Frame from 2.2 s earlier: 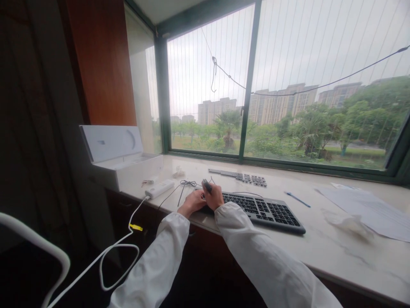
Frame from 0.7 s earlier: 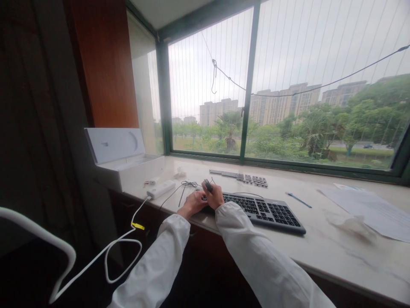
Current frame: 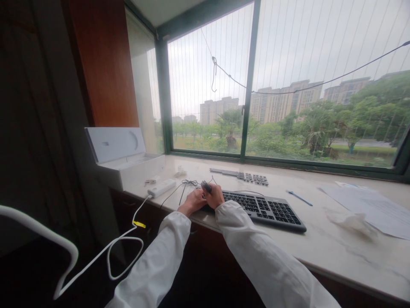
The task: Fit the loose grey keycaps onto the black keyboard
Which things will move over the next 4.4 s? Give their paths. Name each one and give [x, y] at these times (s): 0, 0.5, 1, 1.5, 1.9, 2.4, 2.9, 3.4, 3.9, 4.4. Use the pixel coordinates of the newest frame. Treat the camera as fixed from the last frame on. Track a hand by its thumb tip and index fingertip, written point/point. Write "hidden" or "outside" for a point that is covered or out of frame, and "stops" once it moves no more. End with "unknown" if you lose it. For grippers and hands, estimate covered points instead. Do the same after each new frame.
dark grey handheld prying tool: [207, 187] [206, 189] [234, 178] [245, 175] [234, 175] [223, 194] [218, 199] [217, 200] [218, 200] [221, 190]
left hand: [210, 200]/[207, 201] [208, 199]/[205, 199] [214, 200]/[213, 197] [214, 198]/[212, 197] [215, 197]/[212, 196] [212, 196]/[213, 193] [212, 196]/[214, 194] [209, 194]/[213, 192] [210, 193]/[213, 192] [206, 191]/[207, 188]
right hand: [202, 186]/[205, 195] [199, 190]/[202, 197] [230, 171]/[226, 180] [235, 168]/[236, 180] [223, 174]/[224, 183] [227, 196]/[218, 194] [225, 200]/[217, 198] [223, 199]/[215, 197] [222, 196]/[216, 195] [228, 187]/[227, 189]

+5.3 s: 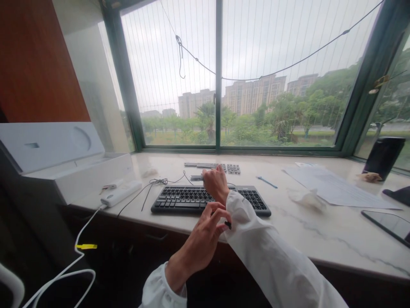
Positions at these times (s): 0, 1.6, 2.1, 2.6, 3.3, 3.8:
dark grey handheld prying tool: [197, 178] [182, 197] stops
small grey keycap: [228, 224] [246, 208] [244, 210] [241, 212] hidden hidden
left hand: [225, 227]/[234, 226] [245, 210]/[251, 207] unknown
right hand: [207, 176]/[206, 179] [194, 189]/[191, 195] [195, 189]/[191, 193] unknown

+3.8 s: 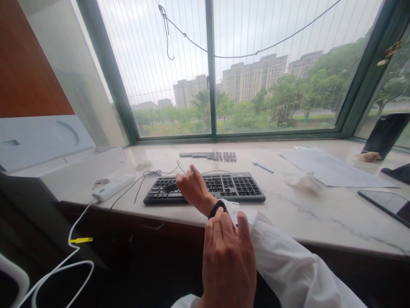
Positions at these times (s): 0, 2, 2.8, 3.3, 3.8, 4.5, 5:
dark grey handheld prying tool: [171, 187] hidden [180, 187] [181, 184] [182, 187] [205, 162] [235, 158]
left hand: [233, 228]/[239, 213] [189, 194]/[190, 193] [161, 190]/[166, 186] [161, 190]/[166, 184] [165, 188]/[169, 184] [165, 164]/[166, 161] [184, 158]/[184, 156]

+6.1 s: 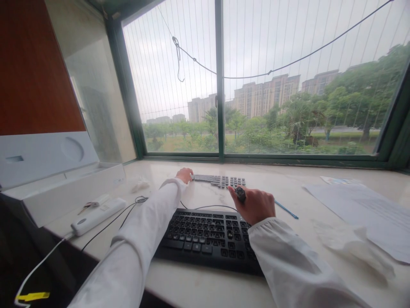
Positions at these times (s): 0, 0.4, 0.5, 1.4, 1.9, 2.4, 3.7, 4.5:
dark grey handheld prying tool: [240, 193] [240, 193] [240, 193] [254, 187] [243, 189] [182, 185] [156, 199] [147, 208]
left hand: [192, 181]/[193, 176] [193, 181]/[194, 176] [193, 181]/[193, 176] [152, 200]/[155, 197] [143, 229]/[151, 224] [151, 229]/[160, 228] [153, 228]/[158, 226] [154, 230]/[161, 225]
right hand: [230, 188]/[240, 198] [230, 188]/[240, 200] [230, 188]/[241, 201] [242, 178]/[237, 195] [228, 184]/[230, 198] [169, 183]/[175, 198] [144, 200]/[153, 215] [133, 210]/[146, 222]

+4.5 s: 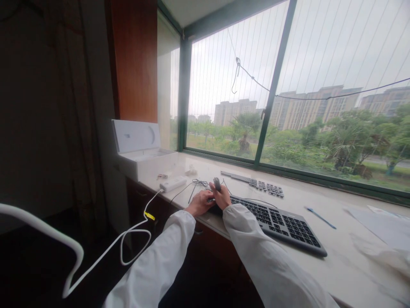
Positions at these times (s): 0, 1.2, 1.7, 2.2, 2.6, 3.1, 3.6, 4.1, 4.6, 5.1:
dark grey handheld prying tool: [217, 185] [215, 186] [216, 186] [222, 186] [237, 183] [288, 200] stops
left hand: [217, 202]/[219, 200] [218, 203]/[218, 201] [218, 203]/[219, 200] [217, 203]/[218, 202] [212, 192]/[217, 191] [206, 195]/[213, 195] [210, 197]/[213, 193] [212, 200]/[215, 190] [215, 200]/[213, 190] [213, 199]/[212, 189]
right hand: [210, 184]/[215, 194] [209, 185]/[214, 195] [209, 185]/[214, 194] [214, 181]/[216, 193] [229, 177]/[230, 190] [281, 192]/[281, 194] [283, 196]/[281, 195] stops

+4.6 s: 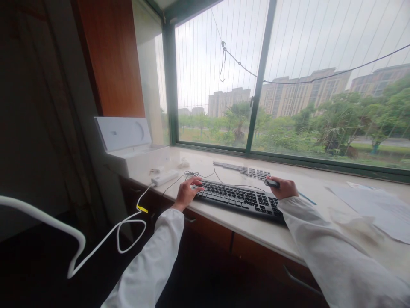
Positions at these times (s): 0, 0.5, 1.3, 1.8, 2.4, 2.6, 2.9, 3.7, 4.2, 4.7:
dark grey handheld prying tool: [272, 183] [272, 185] [271, 183] [271, 185] [271, 185] [270, 183] [268, 184] [268, 187] [265, 189] [266, 189]
left hand: [204, 189]/[202, 180] [203, 188]/[201, 179] [204, 187]/[200, 184] [204, 187]/[201, 184] [204, 187]/[200, 184] [204, 187]/[200, 184] [203, 185]/[200, 182] [218, 163]/[217, 162] [222, 165]/[221, 164] [222, 167]/[221, 166]
right hand: [267, 181]/[267, 179] [267, 181]/[266, 180] [267, 181]/[266, 180] [266, 181]/[266, 181] [267, 182]/[265, 180] [266, 181]/[265, 181] [265, 182]/[263, 182] [264, 182]/[264, 187] [260, 184]/[265, 191] [261, 183]/[268, 190]

